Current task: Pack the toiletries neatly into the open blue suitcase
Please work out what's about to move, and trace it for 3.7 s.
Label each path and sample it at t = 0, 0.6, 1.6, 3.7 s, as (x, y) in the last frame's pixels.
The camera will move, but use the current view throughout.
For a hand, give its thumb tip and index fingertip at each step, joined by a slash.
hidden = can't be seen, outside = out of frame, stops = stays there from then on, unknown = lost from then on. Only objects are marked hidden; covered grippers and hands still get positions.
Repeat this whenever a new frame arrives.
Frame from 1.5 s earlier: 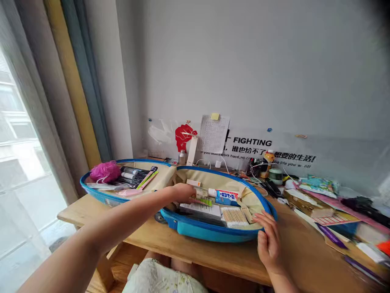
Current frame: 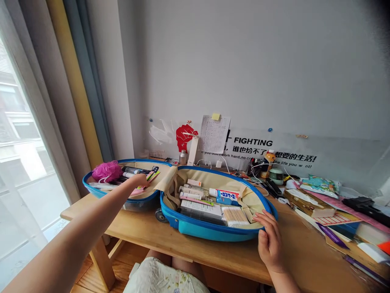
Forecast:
pink packaged toothbrush: (148, 177) (200, 197) (201, 204) (198, 204)
left hand: (150, 186)/(145, 186) (191, 198)/(191, 193) (195, 208)/(197, 200) unknown

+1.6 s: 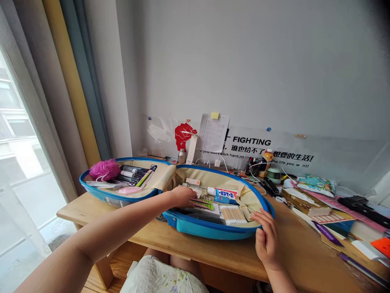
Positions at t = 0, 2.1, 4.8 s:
yellow-green packaged toothbrush: (144, 178) hidden (199, 210)

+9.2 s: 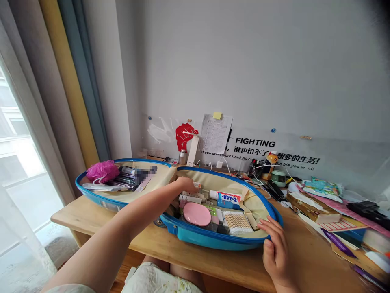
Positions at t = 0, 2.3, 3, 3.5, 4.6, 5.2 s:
small white-capped bottle: (129, 171) hidden (179, 163) (195, 182) stops

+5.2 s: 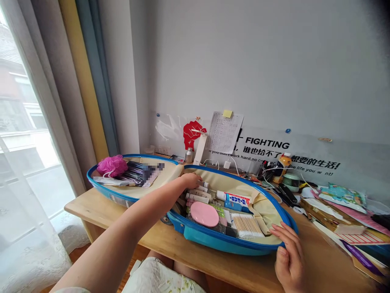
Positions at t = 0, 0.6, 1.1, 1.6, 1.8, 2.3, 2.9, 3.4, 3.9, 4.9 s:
magenta bath pouf: (112, 166) (112, 166) (117, 167) (192, 152) (238, 180) (255, 199) stops
white wipes packet: (110, 181) (110, 181) (110, 181) (110, 181) (110, 181) (110, 181) (110, 181) (112, 178) (113, 177) (228, 199)
left hand: (198, 187)/(202, 181) (137, 163)/(131, 152) (115, 163)/(115, 163) (179, 152)/(180, 150) (223, 175)/(225, 174) (250, 203)/(251, 190) (188, 170)/(192, 165) unknown

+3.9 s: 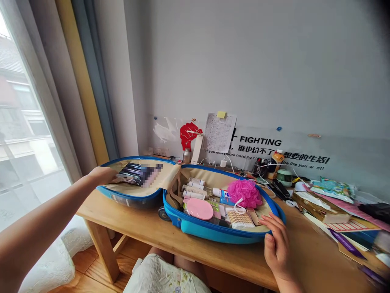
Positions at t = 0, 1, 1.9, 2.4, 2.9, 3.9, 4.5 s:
white wipes packet: (114, 177) (220, 193) stops
dark toothbrush multipack: (136, 174) (136, 174) (136, 174) (136, 174) (141, 174) (148, 162) (197, 193)
left hand: (119, 177)/(117, 178) (210, 189)/(226, 188) (215, 203)/(218, 194) (191, 164)/(194, 159) (130, 189)/(141, 172) (138, 167)/(145, 160) (183, 186)/(193, 189)

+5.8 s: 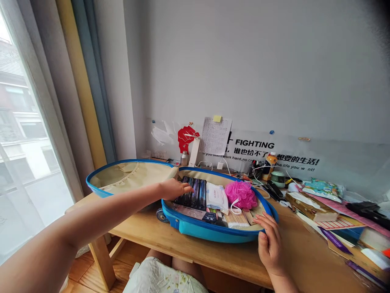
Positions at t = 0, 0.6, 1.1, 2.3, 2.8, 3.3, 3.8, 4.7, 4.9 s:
blue suitcase: (179, 201) (179, 201) (179, 201) (197, 203) (209, 203) stops
dark toothbrush multipack: (193, 195) (193, 196) (191, 196) (217, 200) (228, 200) (229, 198) (235, 189) (178, 175) (161, 180)
left hand: (178, 193)/(193, 191) (199, 204)/(203, 197) (151, 198)/(156, 190) (170, 212)/(176, 212) (149, 206)/(154, 202) (128, 202)/(135, 196) stops
right hand: (261, 232)/(252, 220) (261, 232)/(252, 219) (261, 233)/(252, 220) (236, 202)/(237, 201) (235, 202)/(240, 201) (236, 201)/(243, 201) (246, 188)/(251, 186) (188, 172)/(184, 164) (171, 178)/(166, 171)

